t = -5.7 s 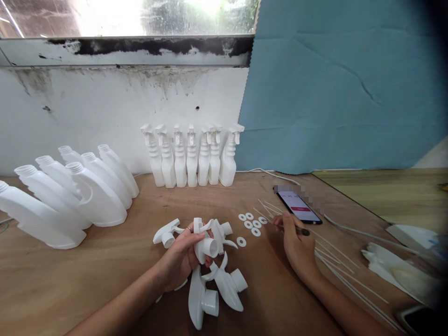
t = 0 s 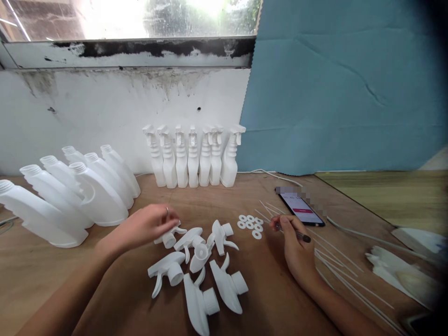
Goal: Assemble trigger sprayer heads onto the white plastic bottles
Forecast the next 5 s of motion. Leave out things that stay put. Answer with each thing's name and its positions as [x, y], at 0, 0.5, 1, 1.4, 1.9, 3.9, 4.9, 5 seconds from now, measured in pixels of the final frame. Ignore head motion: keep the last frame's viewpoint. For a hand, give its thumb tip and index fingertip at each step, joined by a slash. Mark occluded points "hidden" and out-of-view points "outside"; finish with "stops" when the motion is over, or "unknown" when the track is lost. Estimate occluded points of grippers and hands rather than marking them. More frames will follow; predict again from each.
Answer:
dark-handled screwdriver: [295, 235] [295, 233] [296, 235] [301, 239] [309, 247] [340, 221] [295, 237] [278, 253]
white plastic bottle: [158, 167] [158, 167] [155, 167] [156, 183] [219, 283] [86, 217] stops
white trigger sprayer head: [149, 132] [149, 132] [145, 132] [162, 146] [287, 229] [302, 196] [267, 209] [249, 223]
left hand: [177, 221]/[178, 222] [167, 182]/[151, 172] [162, 180]/[152, 172] [159, 196]/[146, 184] [199, 299]/[204, 253] [112, 235]/[74, 212] unknown
right hand: [282, 216]/[275, 224] [281, 216]/[274, 225] [282, 216]/[275, 224] [287, 218]/[275, 221] [286, 244]/[265, 229] [300, 207]/[311, 220] [272, 227]/[271, 211] [258, 241]/[254, 222]

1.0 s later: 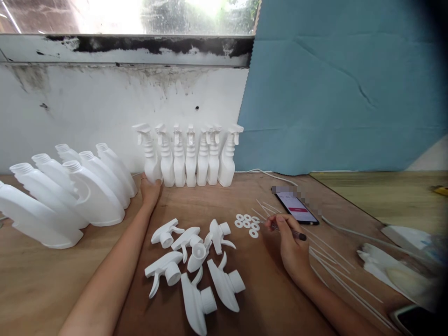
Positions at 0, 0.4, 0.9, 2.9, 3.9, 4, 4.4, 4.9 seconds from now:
dark-handled screwdriver: [291, 233] [296, 238] [304, 246] [334, 220] [290, 235] [274, 251] [251, 264] [265, 282]
white plastic bottle: [152, 166] [153, 182] [217, 283] [81, 217] stops
white trigger sprayer head: [142, 131] [160, 145] [285, 228] [298, 196] [265, 209] [246, 223] [215, 265] [201, 256]
left hand: [160, 180]/[149, 171] [157, 195]/[143, 184] [197, 298]/[202, 252] [108, 235]/[68, 212] unknown
right hand: [278, 215]/[271, 223] [283, 217]/[271, 220] [282, 243]/[262, 228] [295, 206]/[306, 219] [268, 226]/[267, 211] [255, 240]/[251, 221] [235, 295]/[229, 267] [260, 275]/[252, 273]

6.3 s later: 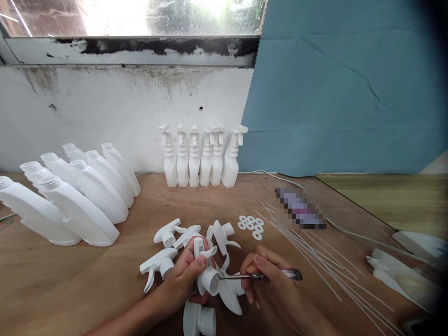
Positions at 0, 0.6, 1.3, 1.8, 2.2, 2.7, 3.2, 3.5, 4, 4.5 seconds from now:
dark-handled screwdriver: [262, 275] [257, 271] [298, 241] [282, 252] [284, 248] [274, 260] [276, 257] [280, 255] [287, 251] [279, 231]
white trigger sprayer head: [206, 268] [203, 264] [205, 265] [202, 269] [132, 252] [148, 249] [161, 255] stops
white plastic bottle: [170, 168] [170, 168] [170, 168] [170, 168] [170, 168] [170, 168] [170, 168] [170, 168] [158, 165] [230, 289]
white trigger sprayer head: [165, 131] [165, 131] [165, 131] [165, 131] [165, 131] [165, 131] [165, 131] [165, 131] [157, 110] [307, 231]
white ring washer: hidden hidden [260, 241] [249, 233] stops
left hand: [207, 253]/[208, 254] [203, 249]/[204, 254] [205, 253]/[208, 251] [202, 261]/[203, 254] [144, 241]/[140, 225] [150, 240]/[156, 226] [165, 202]/[164, 197] [175, 180]/[161, 170] [155, 181]/[147, 170] [197, 286]/[202, 248]
right hand: [253, 255]/[254, 277] [253, 249]/[253, 270] [288, 224]/[288, 241] [266, 238]/[281, 258] [268, 236]/[276, 253] [262, 248]/[258, 256] [264, 245]/[259, 250] [265, 243]/[259, 236] [274, 241]/[261, 233] [301, 245]/[274, 236]

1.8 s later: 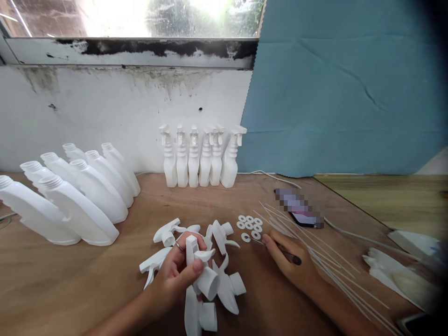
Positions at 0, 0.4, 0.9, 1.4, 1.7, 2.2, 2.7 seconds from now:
dark-handled screwdriver: [280, 251] [282, 248] [272, 259] [274, 256] [278, 254] [285, 250] [277, 230]
white trigger sprayer head: [201, 268] [131, 251] [147, 249] [161, 254] stops
white plastic bottle: [170, 168] [170, 168] [170, 168] [170, 168] [169, 168] [157, 165] [229, 284]
white trigger sprayer head: [165, 131] [165, 131] [165, 131] [165, 131] [165, 131] [157, 111] [303, 229]
left hand: [201, 260]/[202, 253] [144, 240]/[139, 224] [150, 240]/[156, 225] [165, 202]/[163, 197] [174, 180]/[161, 170] [155, 181]/[146, 170] [196, 284]/[201, 247]
right hand: [264, 238]/[279, 257] [267, 235]/[274, 253] [260, 247]/[257, 256] [263, 244]/[258, 249] [263, 242]/[258, 235] [272, 241]/[260, 232] [298, 243]/[272, 235]

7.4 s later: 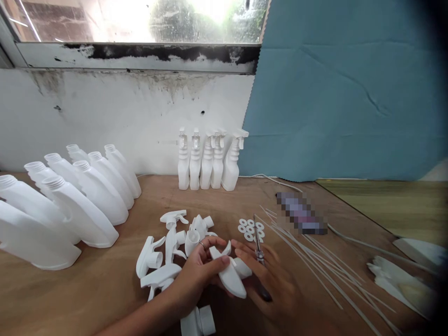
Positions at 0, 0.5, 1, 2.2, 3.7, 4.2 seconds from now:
dark-handled screwdriver: [260, 259] [277, 274] [251, 303] [255, 284] [275, 299] [282, 269]
white trigger sprayer head: [230, 270] [206, 264] [207, 263] [203, 268] [204, 261] [204, 263]
white ring washer: hidden hidden hidden hidden [228, 258] [240, 235]
left hand: [230, 256]/[223, 244] [208, 238]/[209, 243] [219, 245]/[206, 243] [216, 254]/[207, 245] [215, 244]/[204, 241] [216, 245]/[206, 241]
right hand: [248, 272]/[237, 251] [288, 279]/[262, 259] [256, 311]/[242, 300] [260, 282]/[245, 281] [263, 291]/[241, 280] [269, 256]/[260, 268]

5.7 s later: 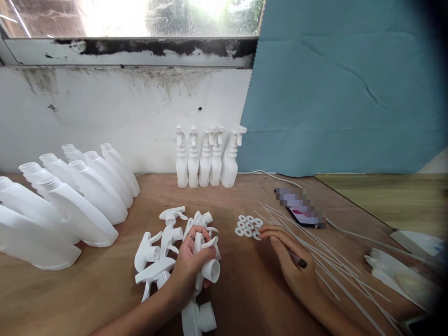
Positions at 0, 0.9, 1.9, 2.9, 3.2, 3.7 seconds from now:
dark-handled screwdriver: [287, 251] [298, 244] [294, 238] [294, 241] [304, 234] [285, 200]
white trigger sprayer head: [206, 261] [227, 275] stops
white spray bottle with trigger head: [181, 158] [181, 158] [181, 158] [177, 157] [166, 141] [192, 153]
left hand: [217, 242]/[205, 237] [229, 291]/[241, 258] [181, 174]/[178, 167] [181, 171]/[175, 164] [169, 168]/[161, 154] [165, 179]/[156, 157]
right hand: [273, 237]/[263, 241] [286, 227]/[277, 233] [283, 225]/[275, 231] [281, 226]/[272, 233] [291, 214]/[275, 216] [267, 188]/[263, 202]

